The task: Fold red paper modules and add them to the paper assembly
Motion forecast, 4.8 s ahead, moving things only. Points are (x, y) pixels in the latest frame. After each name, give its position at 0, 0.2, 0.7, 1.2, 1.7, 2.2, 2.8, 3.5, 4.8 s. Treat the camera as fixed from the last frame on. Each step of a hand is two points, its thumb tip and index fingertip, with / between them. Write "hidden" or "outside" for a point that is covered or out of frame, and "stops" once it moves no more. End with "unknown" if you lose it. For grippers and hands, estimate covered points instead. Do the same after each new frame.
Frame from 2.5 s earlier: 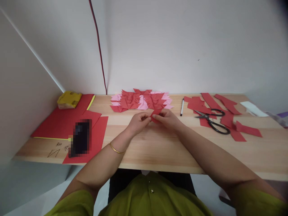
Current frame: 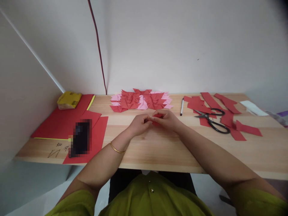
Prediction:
red folded paper module: (156, 118) (156, 119) (154, 113) (156, 113) (152, 109) (152, 111) (153, 113) stops
left hand: (151, 122)/(151, 124) (152, 121)/(149, 123) (152, 118)/(152, 119) (149, 113)/(150, 118) (149, 112)/(147, 115) (152, 117)/(150, 118) (153, 119)/(151, 122) stops
right hand: (152, 117)/(153, 120) (155, 112)/(156, 120) (153, 118)/(152, 119) (155, 115)/(153, 114) (165, 103)/(158, 104) (153, 116)/(154, 116) (153, 117)/(158, 119) (153, 118)/(153, 120) (153, 117)/(158, 120)

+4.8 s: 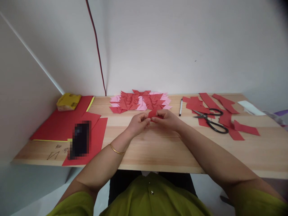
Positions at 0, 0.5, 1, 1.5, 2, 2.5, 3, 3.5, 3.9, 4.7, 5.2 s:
left hand: (152, 119)/(149, 122) (152, 118)/(148, 122) (152, 121)/(150, 123) (152, 123)/(149, 124) (152, 122)/(148, 124) (150, 118)/(148, 120) (151, 119)/(150, 120) (149, 117)/(148, 118) (149, 115)/(152, 117) (149, 118)/(149, 116) (152, 122)/(151, 118)

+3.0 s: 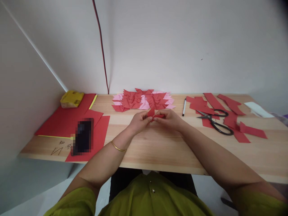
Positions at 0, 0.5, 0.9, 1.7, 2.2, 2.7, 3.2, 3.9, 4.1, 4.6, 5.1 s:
right hand: (155, 120)/(153, 120) (157, 114)/(155, 111) (157, 116)/(155, 116) (157, 118)/(153, 117) (157, 120)/(154, 120) (157, 121)/(155, 120) (156, 119)/(155, 120) (156, 117)/(158, 117) (156, 117)/(158, 115) (157, 115)/(156, 111) (155, 118)/(155, 119)

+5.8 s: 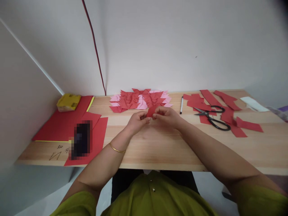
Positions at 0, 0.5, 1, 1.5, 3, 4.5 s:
red folded paper module: (152, 112) (155, 114) (156, 114) (155, 114) (155, 117) (155, 118)

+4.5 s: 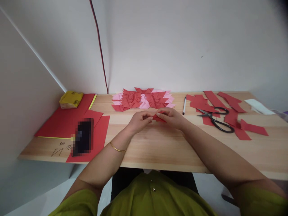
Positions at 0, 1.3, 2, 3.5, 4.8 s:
red folded paper module: (158, 118) (158, 118) (157, 117) (155, 112) (158, 114)
right hand: (157, 114)/(156, 119) (158, 110)/(159, 119) (157, 112)/(158, 119) (156, 115)/(155, 112) (156, 119)/(156, 118)

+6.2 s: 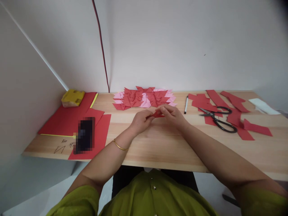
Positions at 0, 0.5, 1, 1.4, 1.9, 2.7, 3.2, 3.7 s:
right hand: (160, 110)/(158, 114) (156, 115)/(156, 116) (156, 115)/(156, 115) (155, 116)/(155, 115) (155, 117)/(155, 117) (156, 115)/(155, 115) (155, 117)/(155, 119) (154, 120)/(155, 123)

